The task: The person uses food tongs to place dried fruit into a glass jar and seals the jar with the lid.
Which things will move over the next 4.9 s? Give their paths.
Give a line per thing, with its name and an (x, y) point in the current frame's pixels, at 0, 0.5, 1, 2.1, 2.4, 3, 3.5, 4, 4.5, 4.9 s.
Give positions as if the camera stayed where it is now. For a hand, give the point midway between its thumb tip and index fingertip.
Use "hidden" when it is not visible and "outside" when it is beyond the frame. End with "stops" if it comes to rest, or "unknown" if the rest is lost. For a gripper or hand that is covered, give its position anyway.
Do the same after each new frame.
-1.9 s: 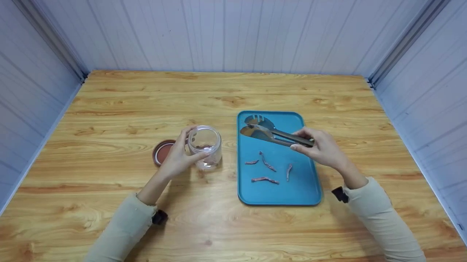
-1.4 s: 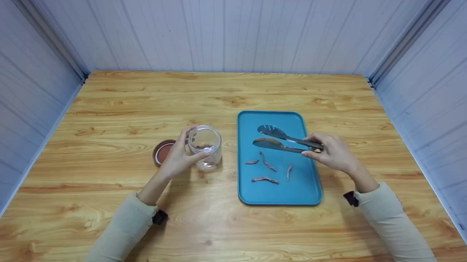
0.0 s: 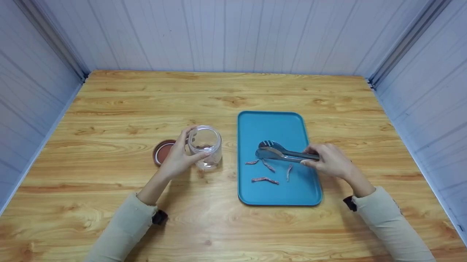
metal food tongs: (286, 155) (286, 157) (286, 155) (288, 141) (282, 135) (261, 128) (245, 126) (233, 130) (234, 134) (244, 135)
wavy dried fruit strip: (267, 165) (271, 160) (273, 160) (264, 143) (257, 135) (236, 130) (218, 128) (206, 132) hidden hidden
right hand: (300, 158) (300, 159) (301, 158) (303, 146) (297, 139) (278, 134) (261, 132) (249, 135) (249, 138) (257, 138)

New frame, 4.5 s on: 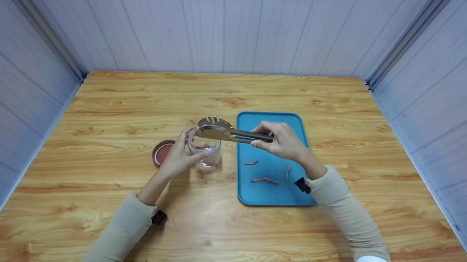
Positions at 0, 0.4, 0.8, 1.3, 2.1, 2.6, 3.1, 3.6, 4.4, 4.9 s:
metal food tongs: (234, 135) (244, 136) (260, 140) (277, 154) (286, 159) (284, 162) (284, 163) (287, 155) (276, 138) (256, 137)
short dried fruit strip: (251, 163) (251, 163) (251, 163) (251, 163) (251, 163) (249, 164) (249, 163) (251, 153) (236, 136) (215, 135)
right hand: (249, 139) (256, 138) (272, 143) (286, 155) (294, 160) (293, 162) (293, 163) (298, 156) (288, 140) (269, 137)

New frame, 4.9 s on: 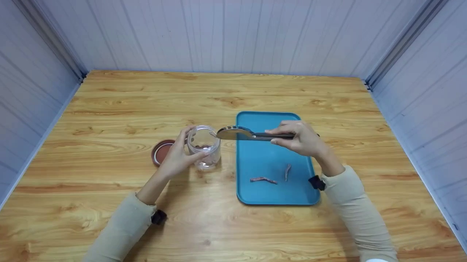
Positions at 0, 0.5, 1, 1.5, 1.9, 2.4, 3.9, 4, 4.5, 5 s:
metal food tongs: (255, 136) (241, 137) (247, 136) (260, 136) (277, 140) (295, 160) (295, 182) (295, 182) (297, 176) (293, 161)
long dried fruit strip: (263, 179) (263, 179) (263, 179) (263, 179) (263, 179) (263, 179) (258, 183) (258, 183) (259, 176) (253, 159)
right hand: (268, 136) (253, 138) (260, 137) (272, 139) (287, 144) (305, 163) (307, 184) (308, 183) (309, 178) (305, 164)

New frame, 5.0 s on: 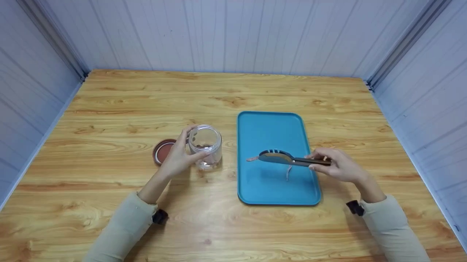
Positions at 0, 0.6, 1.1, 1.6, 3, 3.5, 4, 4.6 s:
metal food tongs: (294, 161) (281, 146) (268, 137) (251, 135) (278, 139) (299, 147) (319, 157) (322, 166)
long dried fruit strip: (254, 159) (240, 144) (226, 136) (210, 137) hidden hidden hidden hidden
right hand: (307, 164) (293, 149) (282, 139) (265, 138) (290, 140) (310, 147) (330, 158) (333, 165)

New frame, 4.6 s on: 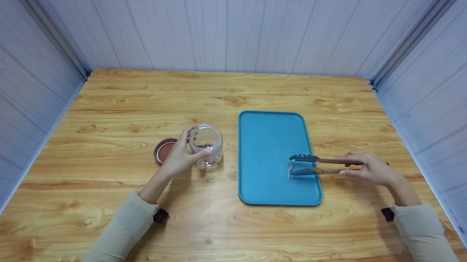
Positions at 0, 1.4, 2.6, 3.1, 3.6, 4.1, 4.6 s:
metal food tongs: (323, 166) (319, 172) (305, 146) (282, 135) (261, 133) (245, 134) (248, 130)
curved dried fruit strip: (289, 172) (280, 172) (263, 144) (240, 136) (218, 134) (205, 135) hidden
right hand: (335, 166) (330, 173) (317, 149) (294, 137) (274, 135) (257, 135) (261, 133)

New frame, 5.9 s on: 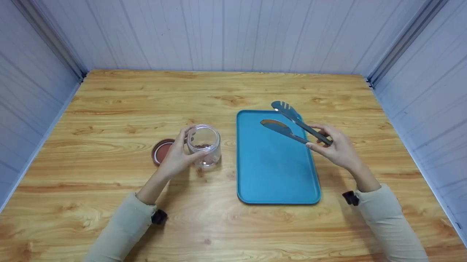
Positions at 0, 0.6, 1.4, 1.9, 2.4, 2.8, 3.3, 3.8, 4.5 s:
metal food tongs: (298, 129) (320, 130) (339, 138) (344, 142) (346, 148) (344, 151) (344, 161) stops
right hand: (305, 135) (324, 134) (343, 143) (348, 146) (351, 150) (349, 154) (343, 157) stops

